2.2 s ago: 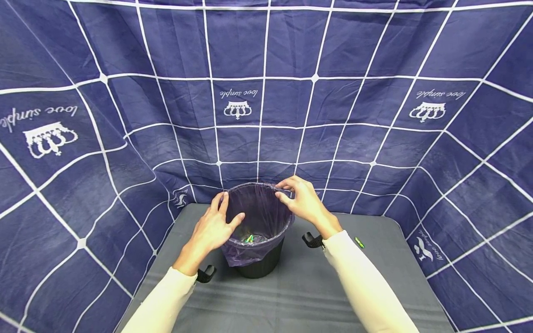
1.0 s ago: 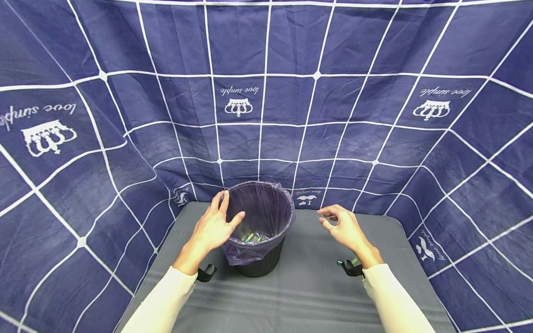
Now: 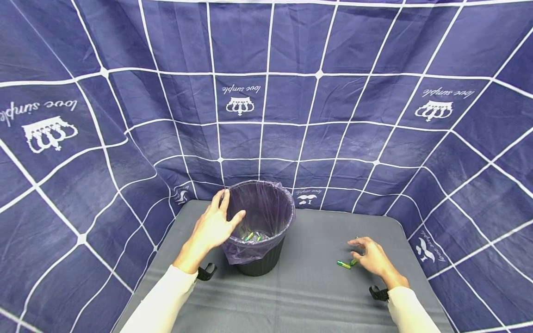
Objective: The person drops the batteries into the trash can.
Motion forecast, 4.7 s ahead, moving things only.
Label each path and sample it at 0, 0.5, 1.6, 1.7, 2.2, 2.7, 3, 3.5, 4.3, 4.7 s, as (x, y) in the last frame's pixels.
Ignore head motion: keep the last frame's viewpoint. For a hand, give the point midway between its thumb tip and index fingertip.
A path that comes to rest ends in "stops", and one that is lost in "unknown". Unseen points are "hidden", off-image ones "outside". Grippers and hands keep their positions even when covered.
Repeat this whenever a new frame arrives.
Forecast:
green and yellow battery: (354, 262) (356, 260) (353, 263) (353, 263) (351, 261) (349, 255) (345, 246) (335, 235) (318, 218) (305, 205)
right hand: (349, 254) (351, 265) (348, 269) (348, 269) (349, 267) (348, 261) (344, 253) (334, 239) (315, 221) (301, 208)

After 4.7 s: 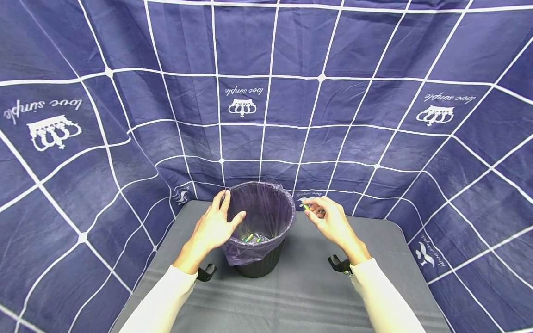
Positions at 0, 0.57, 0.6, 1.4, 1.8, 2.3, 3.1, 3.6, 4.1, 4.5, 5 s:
green and yellow battery: (306, 207) (285, 188) (283, 186) (258, 179) hidden hidden hidden hidden hidden hidden hidden
right hand: (302, 210) (282, 189) (281, 188) (254, 179) (258, 184) (270, 186) (297, 200) (312, 218) (326, 239) (334, 256) (335, 271)

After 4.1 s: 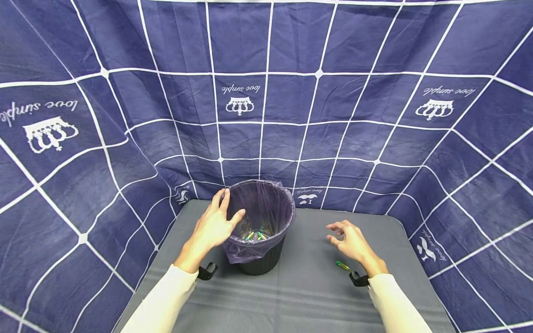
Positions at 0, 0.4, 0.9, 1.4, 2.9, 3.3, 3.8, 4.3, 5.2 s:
green and yellow battery: (342, 265) (342, 265) (342, 265) (341, 263) (328, 249) (320, 239) (313, 224) (305, 206) (274, 179)
right hand: (326, 236) (335, 253) (336, 268) (337, 270) (324, 253) (315, 242) (309, 227) (300, 207) (268, 181)

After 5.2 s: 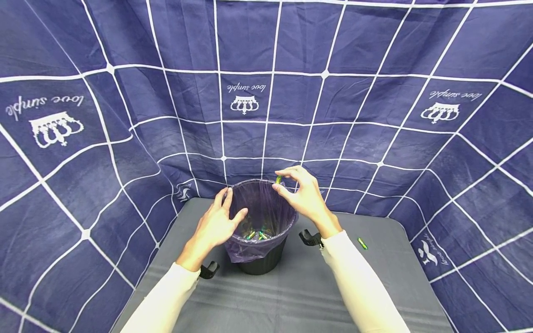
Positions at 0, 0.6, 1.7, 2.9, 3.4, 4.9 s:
green and yellow battery: (278, 179) (267, 171) hidden hidden hidden hidden
right hand: (272, 181) (260, 172) (273, 180) (327, 208) (346, 226) (352, 257)

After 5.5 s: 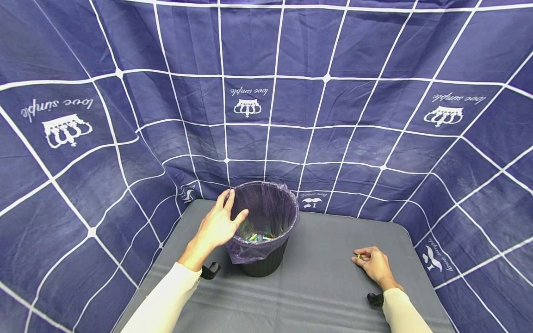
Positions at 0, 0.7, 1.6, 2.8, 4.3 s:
green and yellow battery: (358, 256) (352, 246) (332, 219) (282, 183) hidden
right hand: (354, 261) (347, 250) (327, 221) (275, 184) (263, 188)

